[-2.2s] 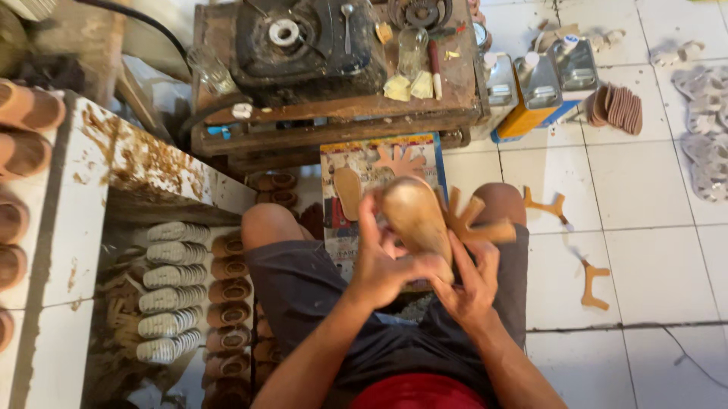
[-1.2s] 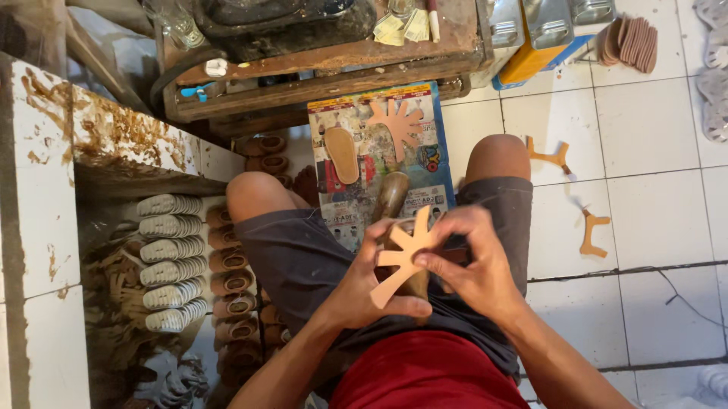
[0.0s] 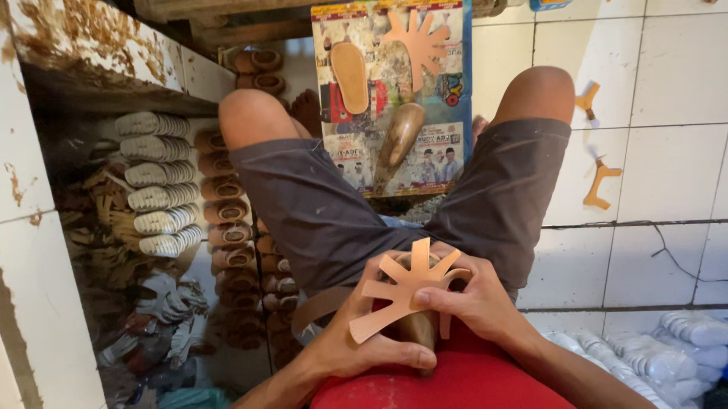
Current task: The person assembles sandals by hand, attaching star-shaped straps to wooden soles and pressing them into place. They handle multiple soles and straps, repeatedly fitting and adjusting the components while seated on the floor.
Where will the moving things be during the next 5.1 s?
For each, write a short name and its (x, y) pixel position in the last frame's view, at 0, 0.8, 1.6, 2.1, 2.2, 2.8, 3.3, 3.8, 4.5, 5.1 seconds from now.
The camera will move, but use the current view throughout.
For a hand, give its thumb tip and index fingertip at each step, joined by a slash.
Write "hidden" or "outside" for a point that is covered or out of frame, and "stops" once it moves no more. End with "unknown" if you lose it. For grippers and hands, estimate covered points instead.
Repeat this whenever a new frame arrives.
wooden shoe last with tan insole: (417, 317) (419, 319) (418, 320) (415, 322) (416, 324) (414, 332) (398, 333) (392, 338) (386, 337) (376, 344)
star-shaped tan sandal upper: (414, 285) (419, 280) (416, 281) (411, 284) (411, 286) (409, 301) (390, 305) (385, 309) (377, 309) (368, 316)
left hand: (428, 360)/(406, 253) (411, 298)/(408, 265) (413, 301)/(406, 267) (409, 306)/(403, 273) (408, 308)/(402, 275) (401, 323)/(388, 283) (381, 321)/(375, 289) (371, 324)/(371, 288) (362, 325)/(366, 290) (347, 332)/(345, 289)
right hand: (422, 297)/(417, 273) (424, 297)/(415, 270) (423, 297)/(419, 278) (421, 305)/(407, 278) (421, 306)/(406, 277) (435, 311)/(426, 294) (439, 304)/(435, 308) (437, 298)/(425, 307) (429, 301)/(420, 308) (417, 303)/(408, 311)

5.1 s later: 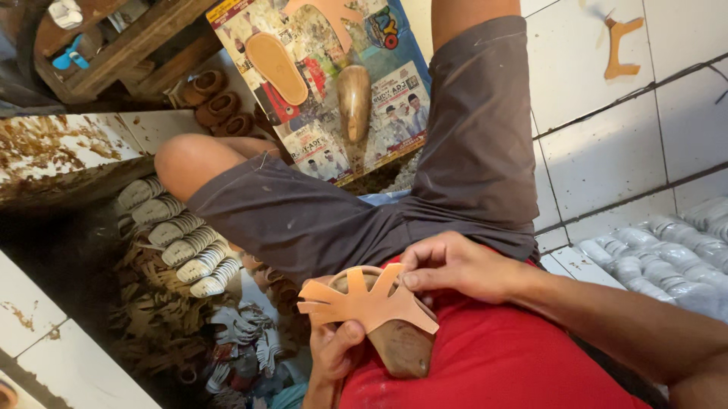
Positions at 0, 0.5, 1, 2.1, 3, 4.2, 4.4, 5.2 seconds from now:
wooden shoe last with tan insole: (391, 326) (383, 329) (391, 326) (438, 294) (395, 282) (464, 350) (463, 343) (403, 310)
star-shaped tan sandal upper: (369, 306) (361, 310) (366, 303) (448, 256) (382, 245) (526, 351) (526, 343) (396, 288)
left hand: (355, 327)/(346, 282) (349, 333)/(337, 289) (367, 328)/(358, 299) (400, 268)/(410, 268) (364, 258)/(374, 243) (428, 357)/(451, 322) (436, 349)/(457, 314) (393, 298)/(382, 265)
right hand: (408, 279)/(404, 288) (396, 286)/(404, 291) (403, 296)/(351, 219) (457, 257)/(439, 232) (397, 263)/(376, 231) (495, 353)/(476, 346) (491, 348)/(468, 333) (411, 306)/(370, 237)

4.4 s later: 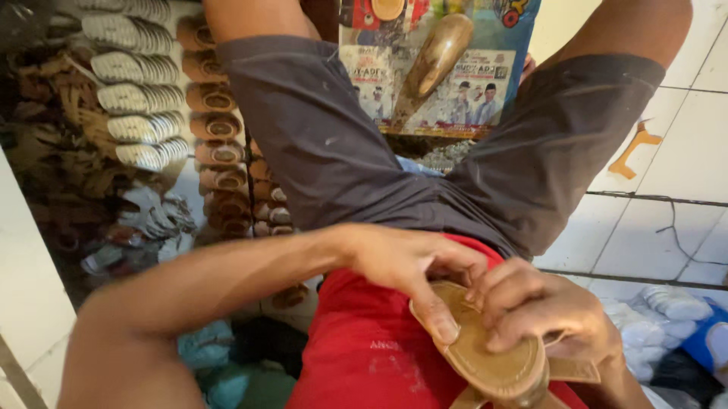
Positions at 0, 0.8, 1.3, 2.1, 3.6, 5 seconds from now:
wooden shoe last with tan insole: (482, 344) (439, 289) (442, 298) (448, 306) (439, 292) (432, 290)
star-shaped tan sandal upper: (557, 371) (443, 264) (457, 275) (456, 293) (443, 276) (434, 276)
left hand: (448, 339)/(474, 313) (442, 273)/(437, 234) (449, 278)/(449, 240) (455, 305)/(459, 252) (437, 289)/(435, 235) (423, 278)/(426, 237)
right hand: (520, 362)/(497, 338) (448, 288)/(436, 200) (480, 238)/(478, 233) (459, 241)/(471, 256) (526, 265)/(471, 222) (499, 287)/(481, 230)

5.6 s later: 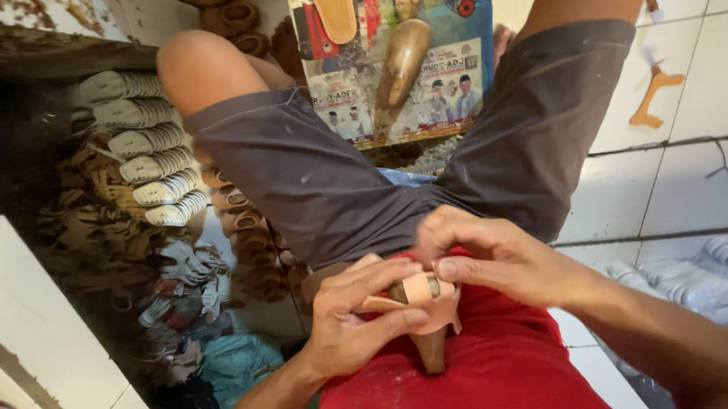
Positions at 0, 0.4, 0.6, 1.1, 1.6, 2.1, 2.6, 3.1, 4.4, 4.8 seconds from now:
wooden shoe last with tan insole: (425, 318) (426, 305) (437, 303) (449, 308) (453, 305) (444, 312) (452, 302) (400, 184) outside outside
star-shaped tan sandal upper: (427, 306) (428, 288) (442, 273) (458, 286) (457, 284) (446, 297) (457, 280) (384, 153) outside outside
left hand: (421, 317)/(414, 266) (425, 301)/(390, 212) (445, 292)/(419, 251) (428, 263)/(433, 263) (425, 272)/(438, 258) (414, 275)/(420, 281) (440, 255)/(440, 225) (397, 187)/(376, 137) (447, 152)/(455, 136) (433, 139)/(443, 122)
right hand: (442, 274)/(427, 264) (456, 258)/(447, 158) (466, 291)/(455, 193) (490, 302)/(467, 197) (486, 298)/(473, 191) (475, 318)/(464, 198) (481, 299)/(477, 184) (444, 261)/(465, 139) (648, 21)/outside outside

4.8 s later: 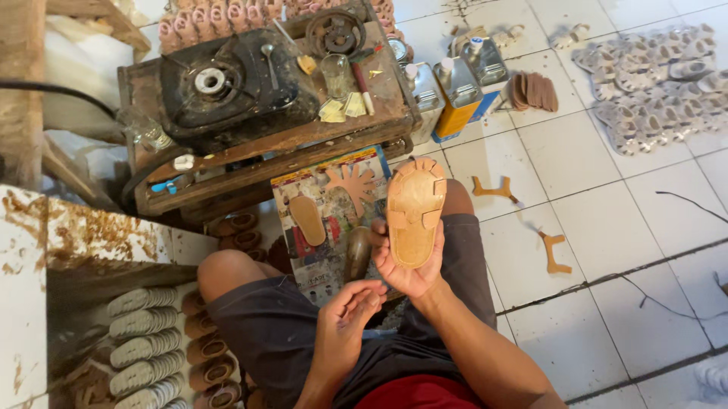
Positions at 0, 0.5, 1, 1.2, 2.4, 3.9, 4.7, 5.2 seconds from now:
wooden shoe last with tan insole: (414, 215) (399, 221) (374, 251) (369, 257) (385, 274) hidden (364, 253) (364, 253)
star-shaped tan sandal upper: (417, 182) (400, 190) (356, 229) (351, 236) (387, 258) hidden (363, 243) (363, 243)
tan forked ankle strap with buckle: (551, 252) (551, 252) (551, 252) (551, 252) (551, 252) (407, 287) (406, 281) (414, 273)
left hand: (373, 296)/(379, 286) (366, 299)/(372, 290) (342, 269)/(352, 240) (343, 275)/(351, 249) (392, 291)/(375, 253) (411, 223)/(437, 230) (376, 284)/(375, 263) (388, 287)/(381, 266)
right hand: (440, 215)/(393, 210) (426, 227)/(385, 215) (382, 276)/(391, 242) (377, 287)/(388, 247) (437, 278)/(438, 264) (510, 255)/(498, 251) (418, 300)/(415, 271) (416, 289)/(425, 259)

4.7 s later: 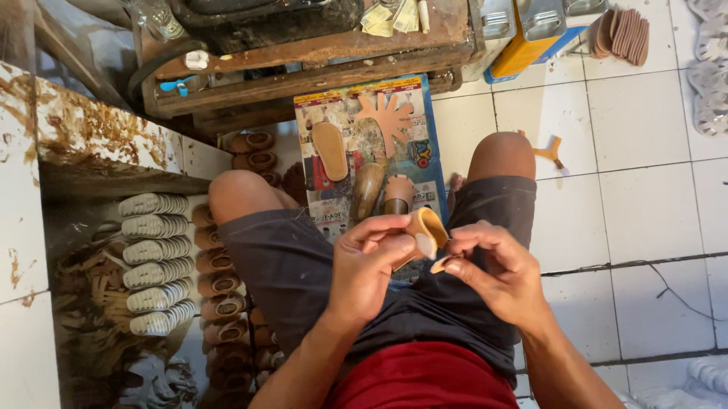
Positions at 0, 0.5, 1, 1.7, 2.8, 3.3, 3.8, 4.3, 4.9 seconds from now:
wooden shoe last with tan insole: (397, 200) (397, 200) (397, 200) hidden (447, 216) (448, 226) (436, 244) (428, 240) (413, 249)
star-shaped tan sandal upper: (398, 189) (398, 189) (398, 189) hidden (421, 201) (417, 211) (404, 226) (393, 225) (383, 235)
tan forked ankle strap with buckle: (425, 233) (434, 227) (427, 231) (512, 228) (460, 223) (465, 234) (458, 257) (443, 246) (431, 261)
left hand: (406, 240)/(409, 216) (420, 247)/(418, 222) (421, 255)/(414, 224) (419, 188)/(409, 145) (449, 234)/(440, 194) (448, 234)/(423, 197) (440, 274)/(416, 216) (420, 253)/(407, 214) (415, 271)/(409, 223)
right hand: (451, 266)/(455, 234) (450, 252)/(470, 221) (440, 248)/(459, 213) (533, 254)/(545, 248) (465, 251)/(484, 218) (462, 255)/(478, 226) (452, 287)/(476, 256) (441, 274)/(457, 239) (434, 284)/(449, 250)

